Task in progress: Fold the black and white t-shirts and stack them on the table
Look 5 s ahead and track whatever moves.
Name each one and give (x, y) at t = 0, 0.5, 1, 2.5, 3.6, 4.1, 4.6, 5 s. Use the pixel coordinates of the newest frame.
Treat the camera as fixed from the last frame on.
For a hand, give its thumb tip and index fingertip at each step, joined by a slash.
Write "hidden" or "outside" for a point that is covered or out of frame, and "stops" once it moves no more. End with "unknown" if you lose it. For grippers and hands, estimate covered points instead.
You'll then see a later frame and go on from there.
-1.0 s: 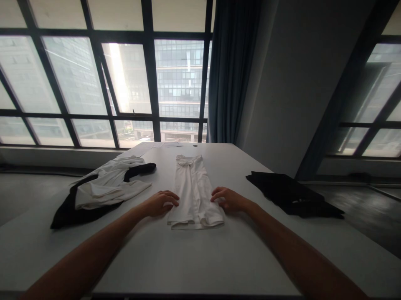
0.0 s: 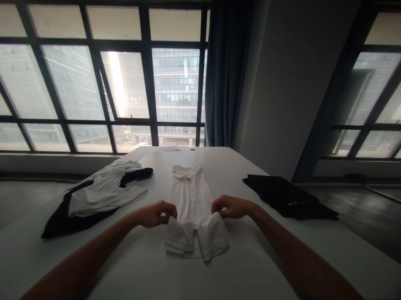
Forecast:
white t-shirt: (193, 204) (194, 201) (193, 201) (193, 199) (195, 206) (217, 188) (270, 183) (275, 185)
left hand: (174, 218)/(177, 217) (178, 210)/(178, 202) (180, 203)/(180, 196) (179, 199)/(180, 189) (184, 213)/(186, 199) (177, 206)/(174, 196) (177, 206)/(175, 197) (164, 194)/(164, 190)
right hand: (215, 214)/(212, 214) (211, 200)/(211, 192) (206, 197)/(207, 189) (203, 195)/(203, 184) (207, 194)/(218, 194) (228, 171)/(231, 170) (287, 178)/(300, 174) (252, 184)/(257, 180)

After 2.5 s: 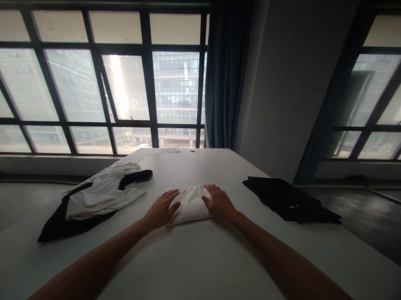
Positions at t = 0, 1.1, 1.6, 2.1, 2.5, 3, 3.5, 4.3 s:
white t-shirt: (191, 203) (193, 210) (216, 191) (271, 186) (276, 189) stops
white t-shirt: (103, 193) (103, 193) (103, 193) (103, 193) (103, 193) (105, 189) (143, 191) (177, 187)
left hand: (178, 203)/(179, 192) (183, 217)/(186, 202) (176, 209)/(173, 200) (176, 210)/(174, 200) (163, 197)/(163, 193) (113, 184)/(114, 186) (188, 222)/(187, 226) (142, 190)/(142, 189)
right hand: (203, 198)/(203, 187) (206, 197)/(218, 197) (228, 174)/(231, 173) (288, 181)/(301, 177) (252, 187)/(257, 183) (212, 190)/(214, 186) (204, 205)/(199, 186) (241, 174)/(238, 174)

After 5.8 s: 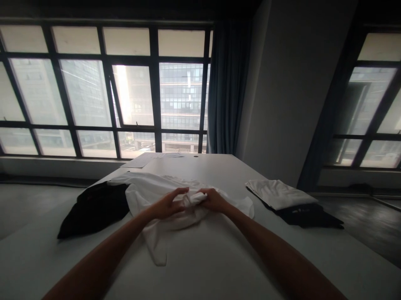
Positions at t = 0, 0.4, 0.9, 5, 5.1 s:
white t-shirt: (185, 204) (202, 191) (186, 203) (183, 208) (183, 208)
left hand: (185, 209)/(189, 192) (162, 206)/(162, 193) (179, 203)/(180, 201) (156, 180)/(150, 175) (156, 179)/(150, 175)
right hand: (198, 202)/(194, 193) (236, 181)/(238, 182) (208, 196)/(203, 184) (210, 187)/(216, 178) (208, 184)/(216, 177)

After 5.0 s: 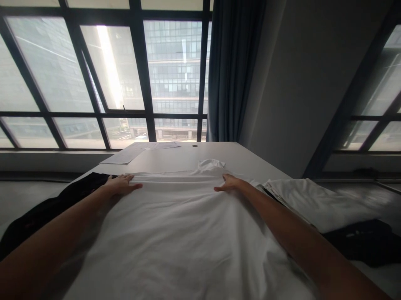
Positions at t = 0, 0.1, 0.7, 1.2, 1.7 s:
white t-shirt: (179, 225) (179, 224) (184, 218) (192, 212) (190, 217)
left hand: (141, 184)/(135, 176) (142, 182)/(135, 176) (158, 195)/(157, 186) (155, 204)/(155, 204) (104, 242)/(117, 218)
right hand: (214, 190)/(222, 176) (212, 186)/(221, 175) (213, 189)/(219, 180) (235, 204)/(231, 203) (284, 226)/(270, 216)

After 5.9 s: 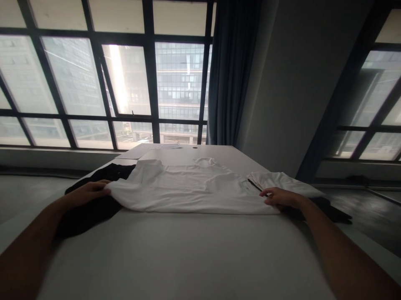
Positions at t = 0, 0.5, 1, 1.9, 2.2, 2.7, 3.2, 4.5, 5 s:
white t-shirt: (191, 188) (189, 186) (185, 199) (179, 196) (177, 196) (177, 198) (175, 202) (180, 200) (179, 201)
right hand: (261, 203)/(258, 197) (258, 201)/(259, 197) (252, 190)/(253, 187) (230, 177)/(225, 172) (220, 181)/(217, 173) (213, 175)/(214, 174) (208, 163)/(212, 165) (232, 201)/(229, 194) (228, 204)/(227, 190)

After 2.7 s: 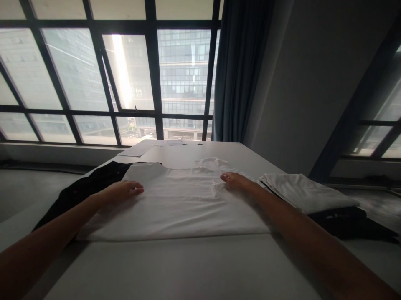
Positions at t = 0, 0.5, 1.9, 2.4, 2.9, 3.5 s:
white t-shirt: (180, 203) (178, 206) (183, 208) (183, 208) (185, 207) (182, 193)
left hand: (143, 191)/(142, 189) (145, 168)/(146, 164) (117, 189)/(121, 188) (122, 186)/(114, 181) unknown
right hand: (221, 178)/(221, 175) (215, 163)/(219, 166) (244, 211)/(241, 203) (239, 215)/(237, 196) (239, 216)/(237, 200) (240, 197)/(241, 191)

